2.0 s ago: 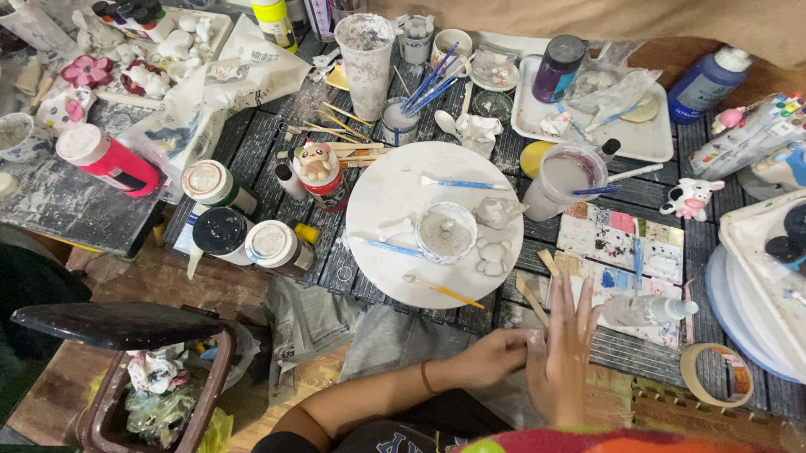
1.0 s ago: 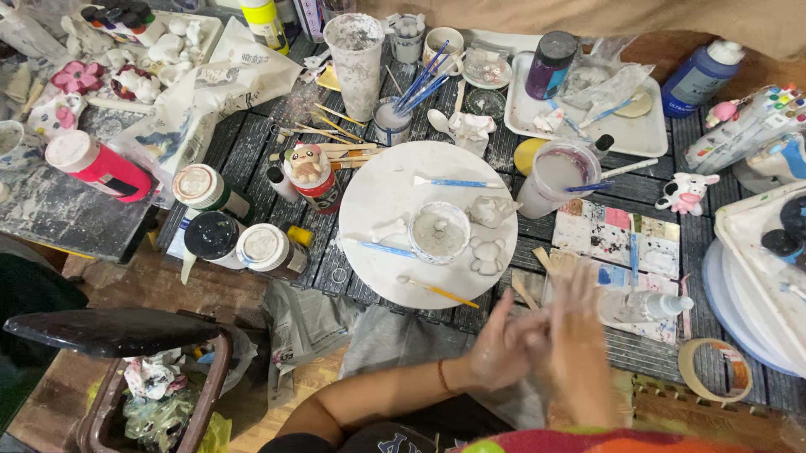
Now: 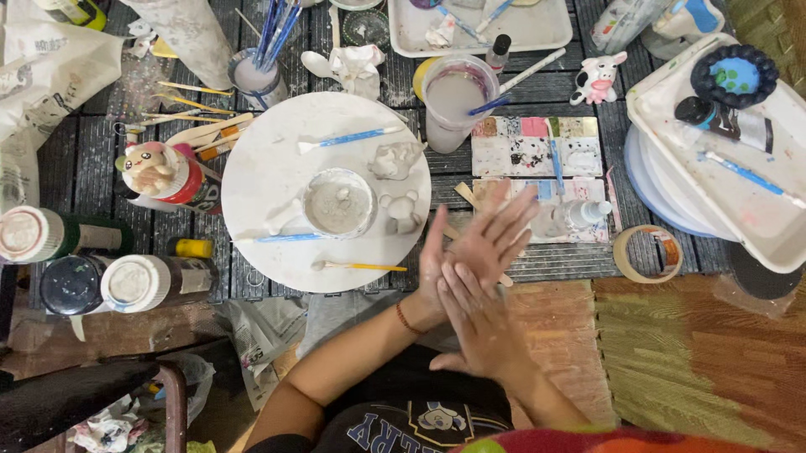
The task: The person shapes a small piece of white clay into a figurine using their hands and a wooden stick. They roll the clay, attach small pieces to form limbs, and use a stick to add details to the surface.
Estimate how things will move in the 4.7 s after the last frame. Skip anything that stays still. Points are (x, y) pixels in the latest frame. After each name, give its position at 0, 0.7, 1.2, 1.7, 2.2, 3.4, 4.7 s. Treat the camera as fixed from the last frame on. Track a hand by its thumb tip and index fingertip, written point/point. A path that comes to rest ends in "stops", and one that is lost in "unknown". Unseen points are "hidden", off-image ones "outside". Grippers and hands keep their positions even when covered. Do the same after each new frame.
left hand: (438, 204)/(510, 184) (439, 215)/(504, 199) (453, 219)/(511, 203) (455, 225)/(511, 210) (477, 233)/(525, 219) (469, 220)/(527, 206) (461, 231)/(512, 215)
right hand: (429, 364)/(447, 277) (464, 341)/(474, 261) (473, 331)/(483, 271) (470, 338)/(470, 282) (471, 331)/(488, 283) (470, 313)/(484, 268) (463, 350)/(469, 287)

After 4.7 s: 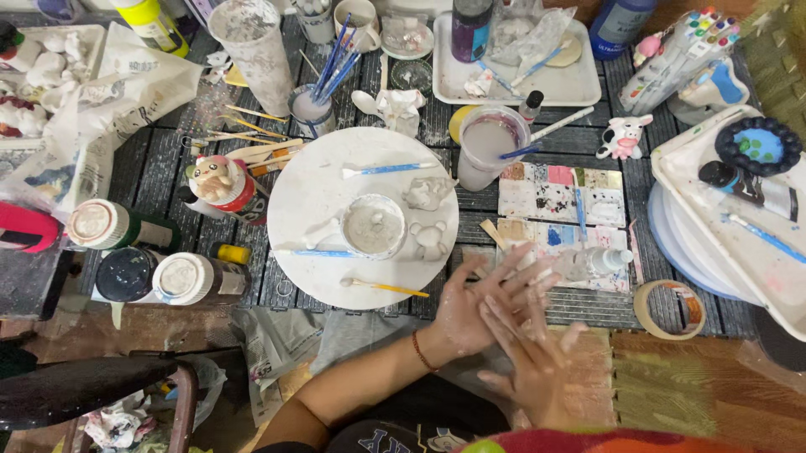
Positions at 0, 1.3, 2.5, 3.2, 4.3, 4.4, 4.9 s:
left hand: (481, 257)/(531, 246) (480, 241)/(535, 230) (525, 323)/(539, 315) (519, 327)/(534, 320) (522, 331)/(532, 317) (520, 333)/(528, 317) (518, 342)/(530, 322)
right hand: (476, 374)/(486, 312) (494, 382)/(493, 309) (531, 318)/(552, 315) (521, 326)/(535, 319) (523, 328)/(538, 322) (522, 328)/(535, 323) (522, 332)/(534, 331)

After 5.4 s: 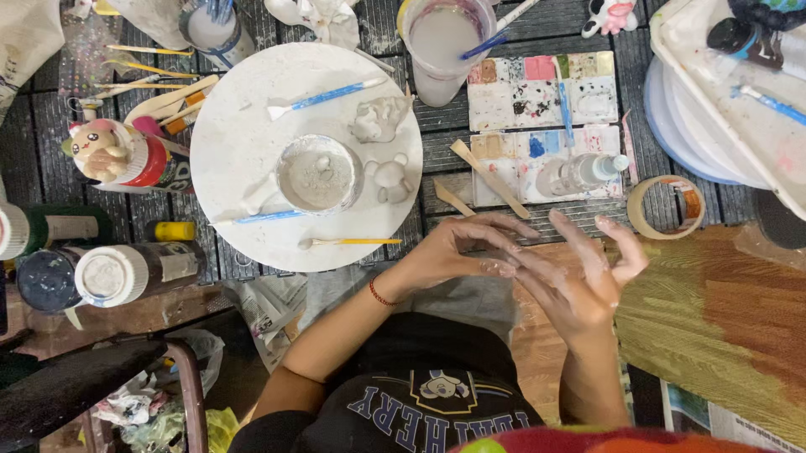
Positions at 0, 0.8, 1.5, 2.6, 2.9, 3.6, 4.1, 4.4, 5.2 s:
tiny piece of clay: (509, 258) (508, 261) (511, 257) (434, 303) hidden hidden hidden hidden (457, 209)
left hand: (503, 274)/(519, 256) (506, 276)/(524, 256) (508, 273)/(520, 252) (431, 318)/(433, 300) (419, 326)/(426, 302) (418, 330)/(427, 303) (422, 316)/(428, 298) (435, 309)/(444, 282) (400, 218)/(392, 164)
right hand: (510, 266)/(524, 258) (507, 272)/(523, 266) (509, 266)/(524, 260) (440, 311)/(441, 303) (424, 321)/(433, 308) (428, 319)/(438, 310) (435, 307)/(435, 298) (444, 296)/(452, 284) (458, 214)/(461, 200)

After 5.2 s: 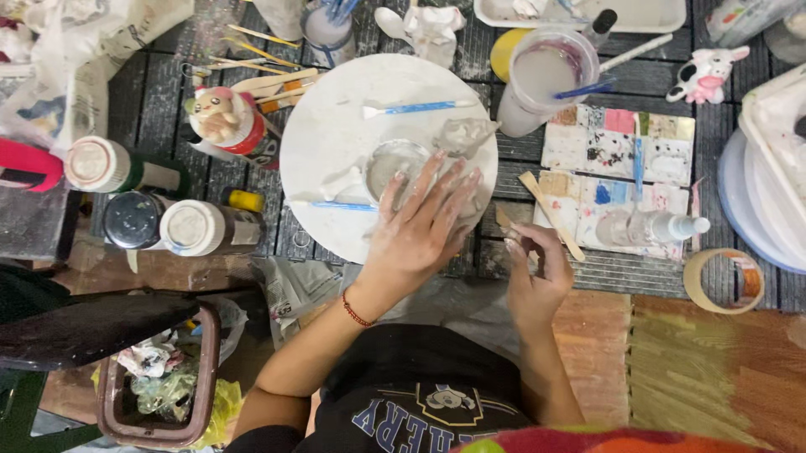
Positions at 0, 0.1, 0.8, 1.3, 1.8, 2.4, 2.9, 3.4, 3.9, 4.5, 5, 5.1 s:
small clay figurine: hidden hidden hidden (496, 214) (510, 228) (499, 232) (498, 251) (472, 270) (454, 284) (433, 294) (486, 308) (488, 305)
tiny piece of clay: (513, 235) (514, 235) (505, 234) (520, 243) (520, 256) (519, 261) (521, 278) (502, 288) hidden hidden hidden hidden
left hand: (461, 230)/(473, 177) (465, 226)/(476, 172) (468, 209)/(502, 163) (492, 225)/(507, 175) (500, 258)/(457, 214) (492, 265)/(445, 171) (493, 277)/(460, 180) (476, 296)/(473, 211) (461, 306)/(458, 239) (440, 320)/(440, 271) (489, 334)/(502, 279) (488, 328)/(501, 275)
right hand: (512, 240)/(520, 228) (511, 240)/(520, 227) (504, 241)/(512, 229) (518, 251)/(529, 237) (516, 263)/(528, 249) (513, 269)/(531, 259) (516, 284)/(530, 274) (499, 297)/(512, 279) (463, 226)/(462, 202) (518, 253)/(522, 243) (533, 266)/(546, 257) (534, 265)/(550, 256)

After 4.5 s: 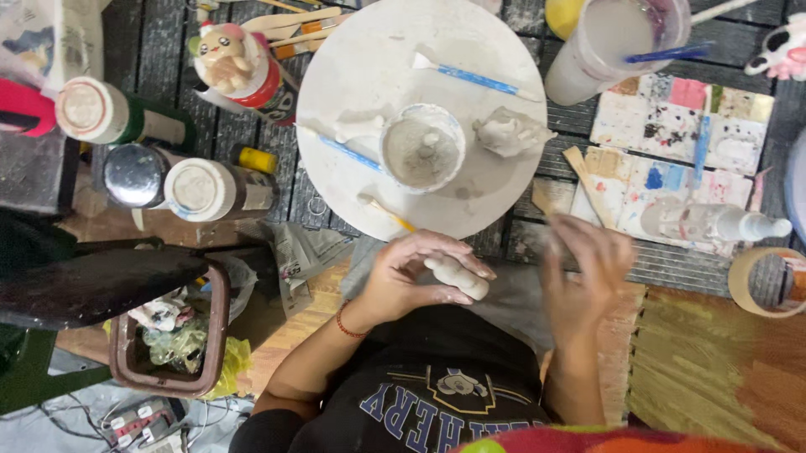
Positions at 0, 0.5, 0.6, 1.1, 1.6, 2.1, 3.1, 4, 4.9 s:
small clay figurine: (457, 277) (513, 293) (514, 289) (516, 272) (519, 273) (519, 280) (472, 257) (494, 240) (430, 248)
flat wooden sculpting stick: (591, 191) (591, 191) (599, 200) (600, 210) (639, 296) (649, 341) hidden (542, 204) (542, 204)
blue sculpting tool with wide white tip: (477, 79) (477, 79) (477, 79) (477, 79) (477, 79) (477, 79) (459, 92) (551, 143) (501, 166)
left hand: (462, 303)/(467, 251) (514, 319)/(533, 261) (513, 313)/(531, 257) (518, 290)/(532, 235) (525, 297)/(533, 238) (521, 303)/(527, 247) (458, 270)/(487, 214) (485, 246)/(514, 200) (427, 266)/(436, 212)
right hand: (548, 231)/(555, 220) (562, 245)/(579, 237) (563, 244)/(583, 236) (600, 225)/(606, 211) (648, 314)/(646, 312) (676, 350)/(685, 337) (512, 111)/(517, 99) (593, 146)/(583, 126) (508, 149)/(504, 133)

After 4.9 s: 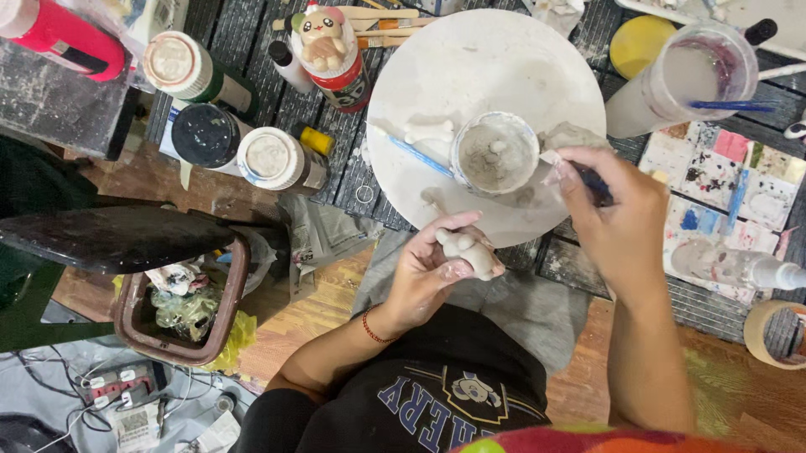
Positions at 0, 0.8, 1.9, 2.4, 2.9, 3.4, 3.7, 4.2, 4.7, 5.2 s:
small clay figurine: (467, 250) (457, 248) (459, 246) (454, 241) (455, 237) stops
blue sculpting tool with wide white tip: (588, 177) (572, 169) (580, 180) (547, 141) (583, 154) (607, 176) (593, 206) (598, 216) (617, 212) (603, 176)
left hand: (464, 267)/(477, 217) (453, 264)/(465, 212) (457, 260)/(468, 211) (450, 255)/(464, 206) (453, 250)/(462, 203) stops
right hand: (561, 168)/(561, 153) (543, 166)/(540, 153) (541, 183)/(544, 172) (522, 167)/(528, 155) (538, 165)/(519, 135) (575, 186)/(540, 153) (571, 202)/(543, 162) (578, 211)/(554, 177) (626, 210)/(612, 190) (580, 175)/(584, 168)

